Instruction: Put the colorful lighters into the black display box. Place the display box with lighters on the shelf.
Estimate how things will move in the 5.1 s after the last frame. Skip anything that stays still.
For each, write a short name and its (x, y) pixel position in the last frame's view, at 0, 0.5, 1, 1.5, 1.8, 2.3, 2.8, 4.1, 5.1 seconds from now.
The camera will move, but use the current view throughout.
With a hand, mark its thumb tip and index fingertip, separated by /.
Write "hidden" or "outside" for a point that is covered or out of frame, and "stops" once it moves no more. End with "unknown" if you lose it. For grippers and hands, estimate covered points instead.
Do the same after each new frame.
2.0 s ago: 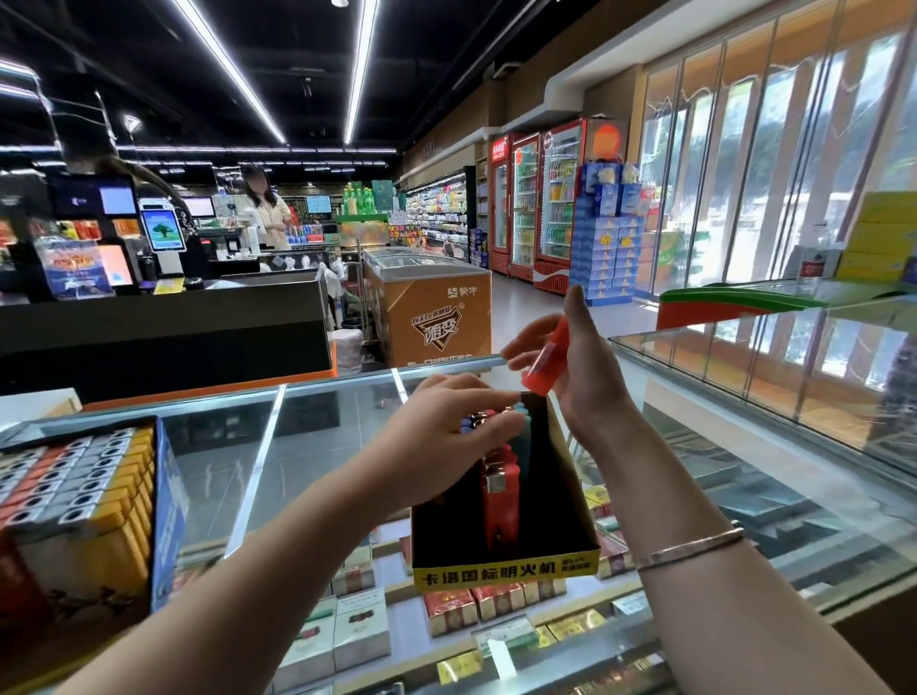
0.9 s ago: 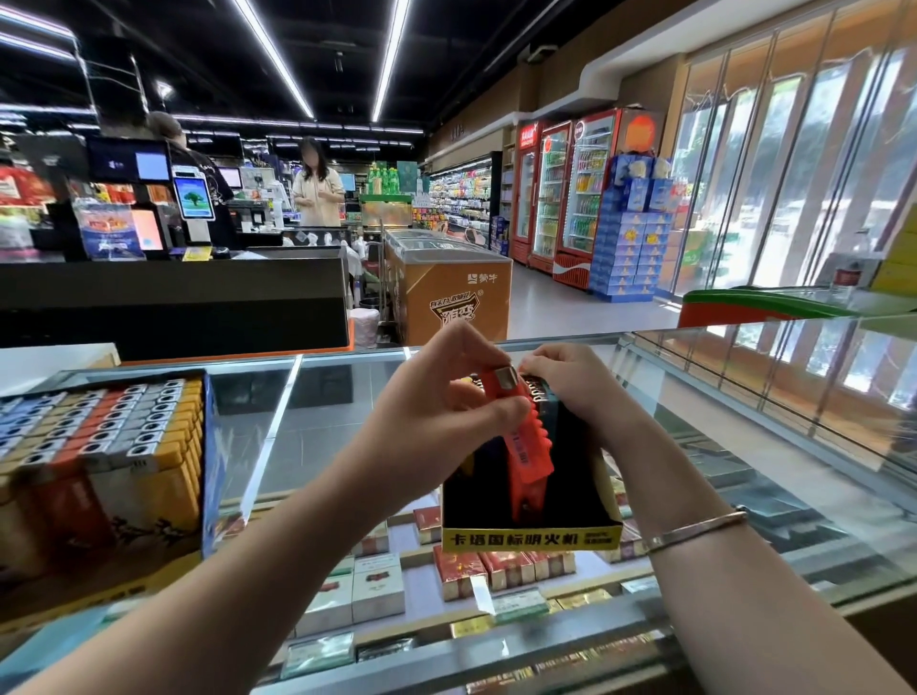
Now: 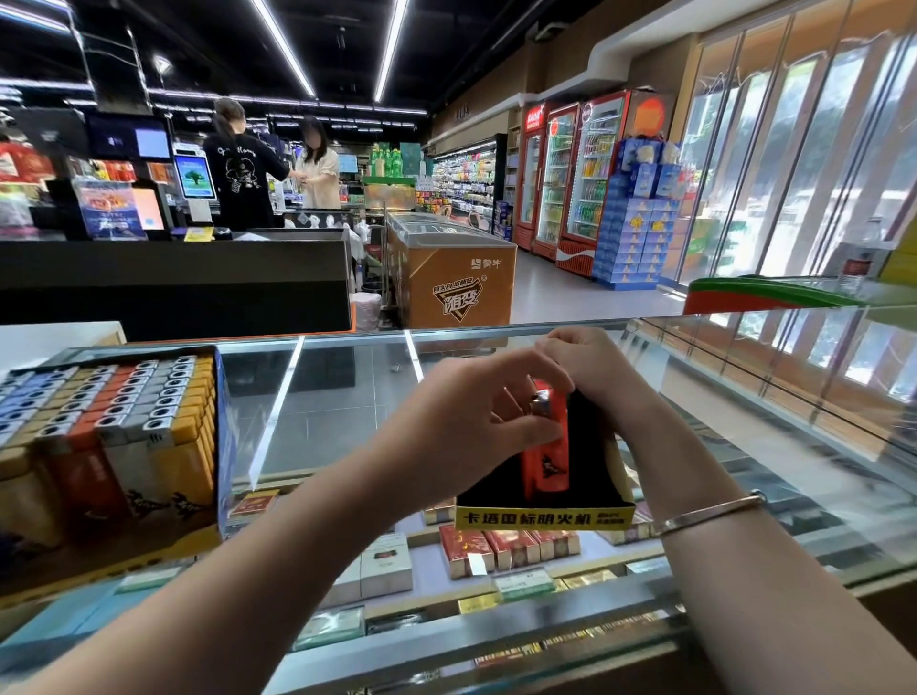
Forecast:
red lighter: (549, 437) (543, 464) (551, 470) (557, 471) (541, 461) (535, 458) (528, 436) (599, 429) outside
black and yellow lighter display box: (545, 456) (545, 456) (545, 456) (545, 456) (545, 456) (539, 446) (530, 427) (629, 351) outside
left hand: (557, 437)/(577, 399) (557, 447)/(568, 419) (559, 463)/(575, 416) (570, 468)/(582, 434) (563, 460)/(568, 424) (473, 360)/(443, 335) (505, 409)/(491, 385) (596, 378)/(597, 368) outside
right hand: (531, 340)/(528, 366) (532, 339)/(528, 363) (532, 340)/(531, 363) (532, 339)/(526, 364) (534, 339)/(526, 361) (581, 350)/(568, 361) (560, 384)/(545, 370) (661, 395)/(653, 361) outside

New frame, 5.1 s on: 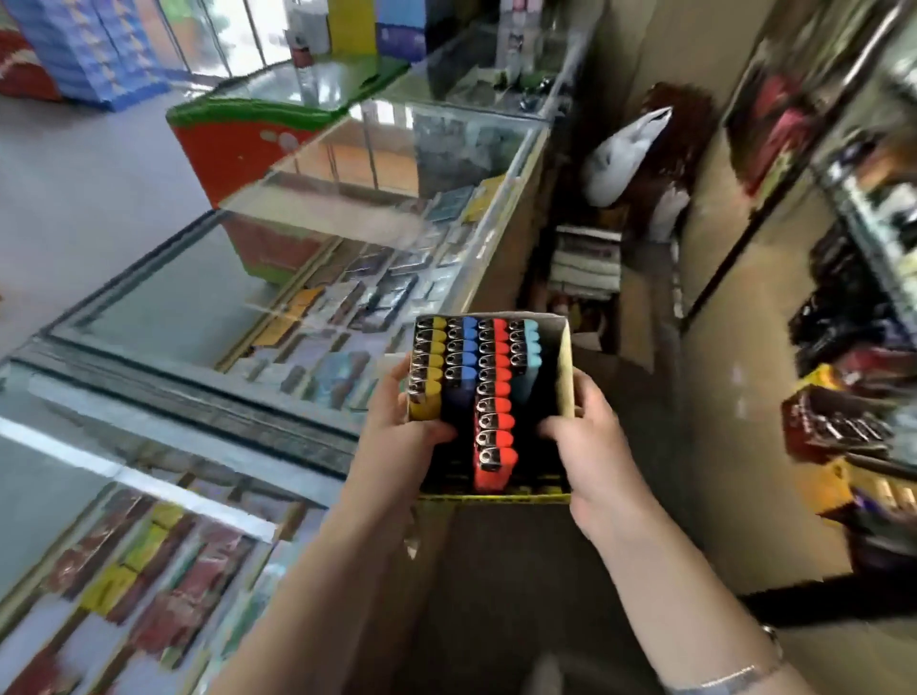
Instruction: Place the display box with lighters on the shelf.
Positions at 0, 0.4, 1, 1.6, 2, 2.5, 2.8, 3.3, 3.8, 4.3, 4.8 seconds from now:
red lighter: (494, 467) (759, 425) (811, 310) (807, 222) (796, 211) (758, 222) (755, 238) (766, 274) (767, 259) (774, 247) (778, 233)
black and yellow lighter display box: (490, 407) (762, 374) (815, 282) (811, 205) (799, 200) (763, 220) (762, 239) (775, 280) (782, 267) (794, 256) (793, 256)
left hand: (452, 440)/(437, 361) (735, 386)/(741, 318) (785, 276)/(809, 230) (789, 196)/(810, 160) (783, 187)/(799, 160) (744, 204)/(752, 193) (737, 226)/(752, 215) (749, 260)/(757, 258) (760, 259)/(766, 252) (766, 257)/(782, 245) (762, 233)/(758, 233)
right hand: (534, 428)/(534, 361) (816, 403)/(833, 342) (861, 295)/(876, 262) (846, 202)/(852, 183) (827, 204)/(830, 188) (784, 221)/(791, 215) (779, 243)/(784, 237) (797, 279)/(788, 287) (794, 271)/(796, 278) (800, 264)/(798, 262) (790, 252)/(787, 256)

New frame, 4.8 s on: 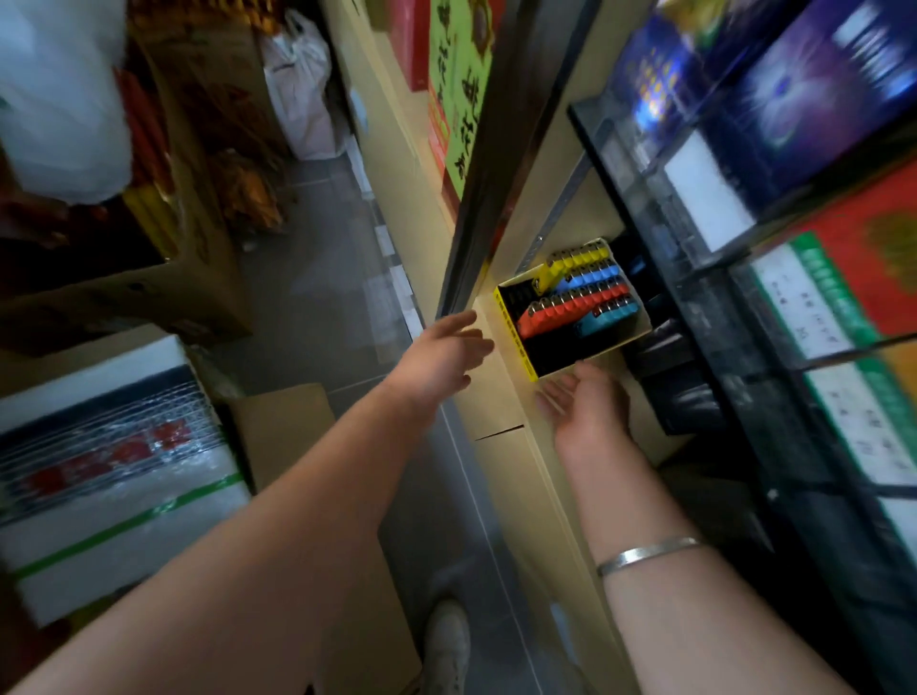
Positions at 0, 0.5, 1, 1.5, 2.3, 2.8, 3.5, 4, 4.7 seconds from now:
left hand: (489, 348)/(479, 315) (209, 584)/(232, 511) outside unknown
right hand: (573, 368)/(566, 360) (345, 550)/(298, 552) outside outside unknown

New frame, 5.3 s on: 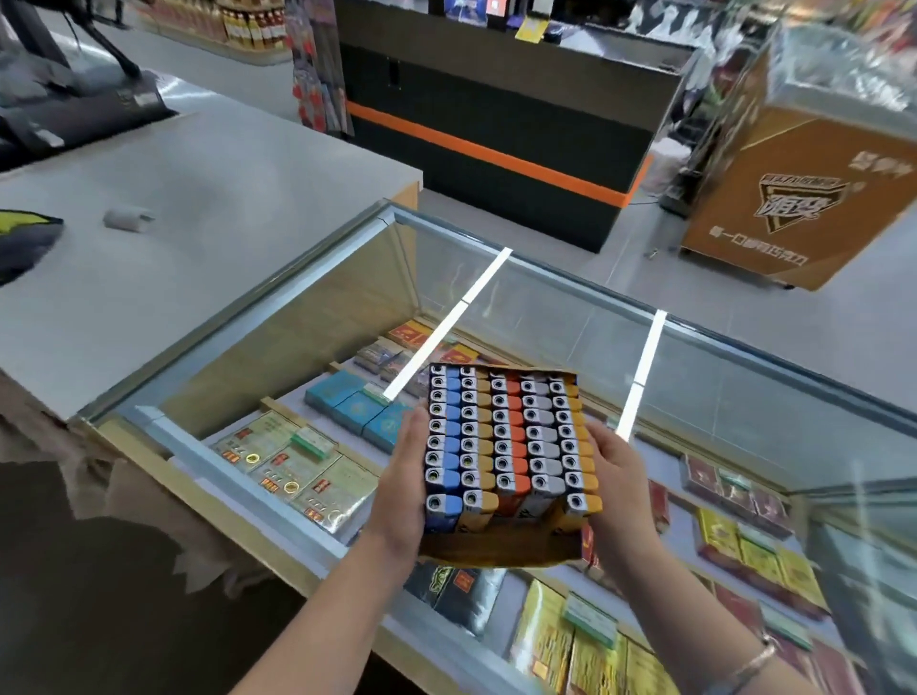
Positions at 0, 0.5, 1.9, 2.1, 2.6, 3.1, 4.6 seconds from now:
blue and gold box full of lighters: (506, 461) (821, 609) hidden hidden hidden hidden hidden
left hand: (431, 411)/(469, 409) (788, 548)/(739, 476) unknown
right hand: (568, 424)/(545, 428) outside/(863, 558) unknown

